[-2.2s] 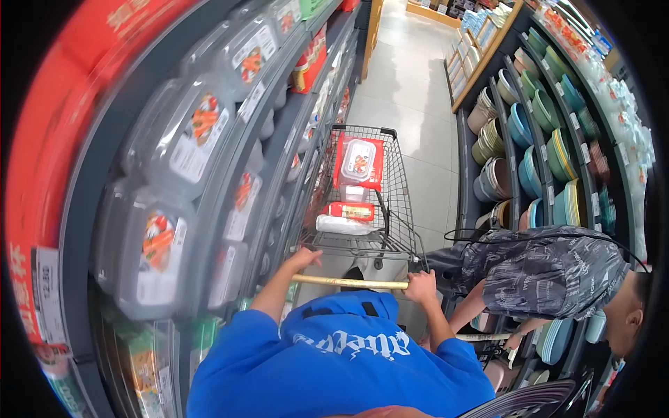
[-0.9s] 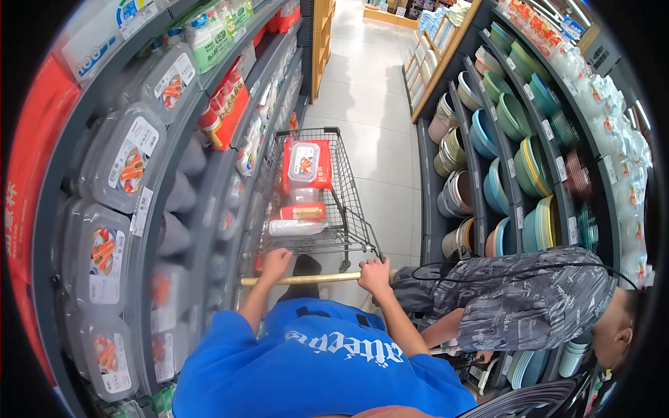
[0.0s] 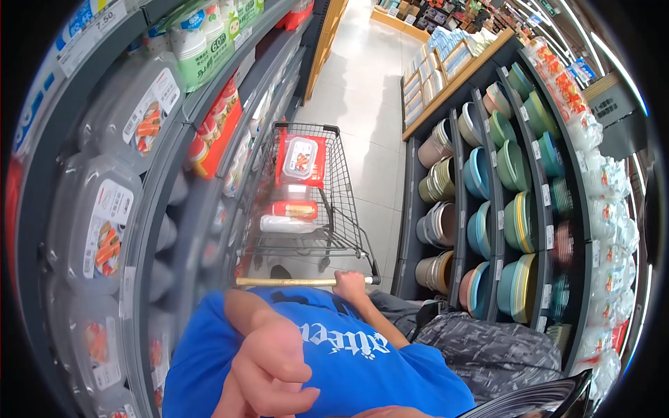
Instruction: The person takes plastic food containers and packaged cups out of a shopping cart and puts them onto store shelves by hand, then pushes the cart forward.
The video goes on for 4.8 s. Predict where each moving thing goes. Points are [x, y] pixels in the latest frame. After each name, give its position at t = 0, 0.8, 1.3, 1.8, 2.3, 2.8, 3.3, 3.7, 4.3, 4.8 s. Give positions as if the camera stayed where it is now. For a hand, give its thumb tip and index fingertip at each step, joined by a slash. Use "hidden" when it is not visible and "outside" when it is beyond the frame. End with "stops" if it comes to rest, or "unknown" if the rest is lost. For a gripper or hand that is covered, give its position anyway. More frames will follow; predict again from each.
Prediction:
wire shopping cart with yellow handle: [308, 201] [323, 140] [336, 108] [349, 96] [353, 89] [353, 77] [357, 58] [353, 46] [349, 39] [343, 45]
red pack of red-and-gold paper cups: [294, 209] [294, 209] [294, 209] [294, 209] [294, 209] [294, 209] [294, 209] [294, 209] [294, 209] [322, 101]
left hand: outside [330, 140]/[325, 137] [324, 185]/[318, 186] [307, 167]/[298, 167] [310, 152]/[300, 153] [314, 135]/[304, 137] [322, 117]/[314, 122] [327, 107]/[322, 113] [326, 105]/[324, 111] [321, 112]/[319, 115]
right hand: [338, 284]/[340, 281] [355, 234]/[359, 233] [361, 206]/[364, 205] [362, 178]/[364, 176] [364, 156]/[364, 159] [365, 138]/[365, 140] [370, 123]/[368, 126] [369, 123]/[364, 127] [341, 87]/[344, 89] [336, 98]/[336, 105]

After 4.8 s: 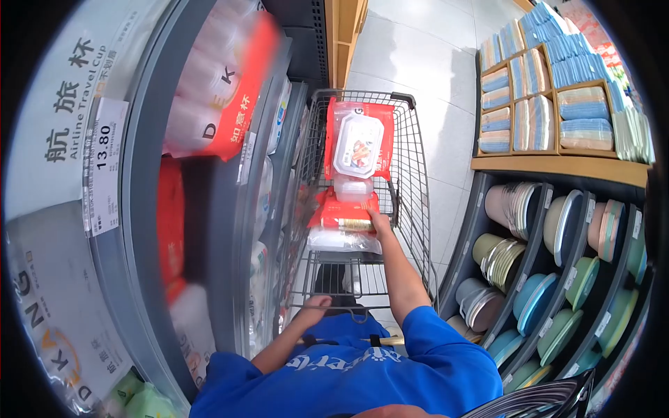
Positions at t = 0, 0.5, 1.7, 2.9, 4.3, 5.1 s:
red pack of red-and-gold paper cups: [345, 213] [368, 236] [370, 298] [347, 339] [280, 365] [213, 353]
left hand: [330, 304]/[330, 296] [348, 313]/[346, 315] [333, 412]/[320, 392] [311, 417]/[283, 393] [267, 386]/[269, 364] [227, 391]/[214, 396]
right hand: [368, 208]/[368, 214] [399, 259]/[400, 256] [448, 374]/[436, 352] outside/[420, 413] outside [225, 368]/[203, 351]

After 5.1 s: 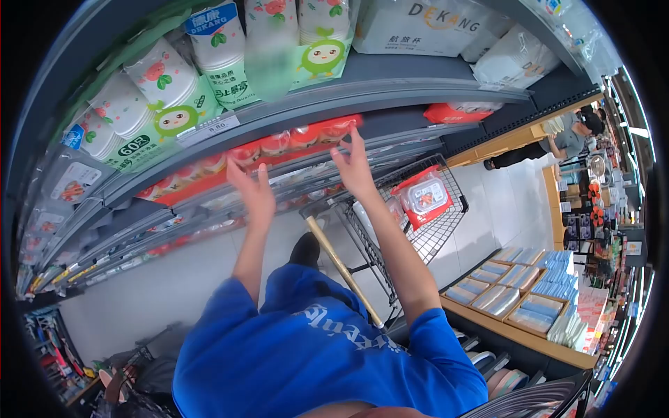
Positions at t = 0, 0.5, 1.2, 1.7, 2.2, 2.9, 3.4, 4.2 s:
wire shopping cart with yellow handle: [402, 225] [402, 225] [391, 224] [398, 224] [402, 230] [392, 227] [375, 235] [319, 252]
left hand: [263, 168]/[238, 155] [289, 176]/[257, 159] [362, 154]/[344, 133] [353, 267]/[351, 259] [351, 228]/[343, 229] [325, 199]/[325, 204] [299, 198]/[301, 208] [236, 217]/[242, 226]
right hand: [333, 152]/[348, 127] [371, 217]/[379, 206] [378, 294]/[394, 288] [379, 294]/[388, 289] [373, 309]/[377, 309] [359, 310]/[371, 316] [328, 319]/[333, 324] [265, 343]/[271, 346]

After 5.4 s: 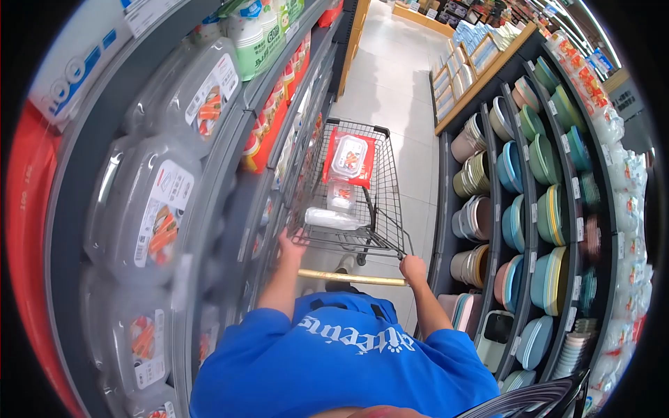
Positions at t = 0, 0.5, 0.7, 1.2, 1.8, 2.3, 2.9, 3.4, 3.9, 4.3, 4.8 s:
wire shopping cart with yellow handle: [350, 196] [349, 229] [348, 240] [347, 267] [339, 303] [331, 326] [320, 343] [316, 365] [315, 379] [312, 385] [314, 378]
left hand: [283, 228]/[296, 229] [282, 261]/[290, 263] [282, 274]/[289, 276] [274, 294]/[283, 295] [264, 330]/[273, 330] [260, 353]/[268, 355] [262, 361]/[270, 364] [260, 379]/[265, 382] [260, 391]/[265, 394] [260, 394]/[265, 396] [269, 396]/[274, 397]
right hand: [405, 261]/[407, 264] [403, 293]/[405, 296] [402, 307]/[404, 310] [389, 331]/[395, 332] [371, 359]/[380, 364] [364, 375]/[372, 381] [366, 386]/[372, 388] [358, 406]/[366, 406] [355, 414]/[362, 416] outside [368, 409]/[373, 410]

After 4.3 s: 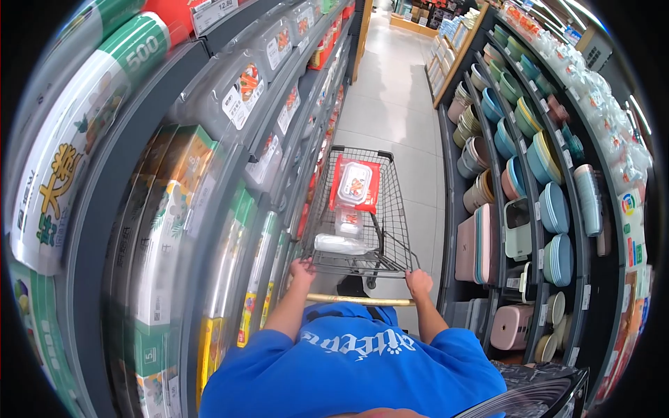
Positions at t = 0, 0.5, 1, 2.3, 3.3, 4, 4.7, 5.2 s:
wire shopping cart with yellow handle: [359, 219] [361, 213] [365, 196] [370, 152] [366, 115] [369, 99] [372, 82] [375, 70]
left hand: [298, 259]/[304, 260] [308, 261]/[314, 262] [314, 247]/[319, 247] [317, 190]/[322, 189] [322, 146]/[327, 146] [331, 125]/[334, 125] [338, 104]/[341, 104] [342, 89]/[346, 89]
right hand: [408, 271]/[415, 279] [419, 255]/[424, 264] [425, 234]/[427, 243] [414, 185]/[417, 191] [408, 144]/[412, 150] [411, 122]/[417, 128] [412, 100]/[416, 105] [411, 86]/[414, 91]

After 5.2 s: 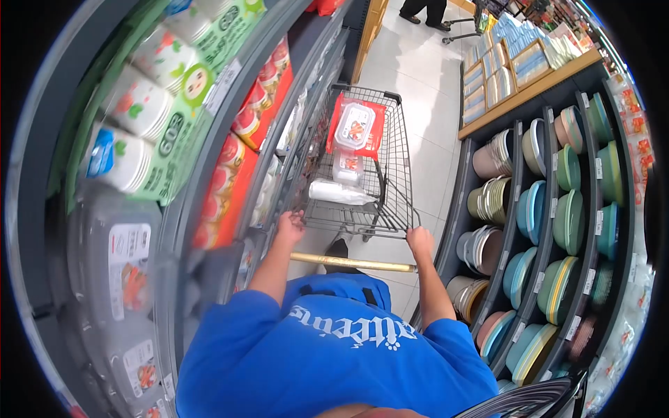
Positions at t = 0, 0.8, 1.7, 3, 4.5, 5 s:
wire shopping cart with yellow handle: [358, 170] [374, 115] [389, 58] [395, 44] [406, 39] outside
red pack of clear plastic cups: [355, 127] [355, 127] [355, 127] [355, 127] [391, 49] [437, 37]
left hand: [290, 211]/[295, 213] [304, 164]/[310, 165] [325, 114]/[330, 116] [358, 89]/[349, 93] [401, 53]/[400, 58] [418, 21]/[427, 26]
right hand: [411, 228]/[415, 235] [420, 175]/[422, 183] [434, 128]/[436, 135] [440, 127]/[446, 137] [439, 124]/[445, 133] [458, 80]/[443, 76]

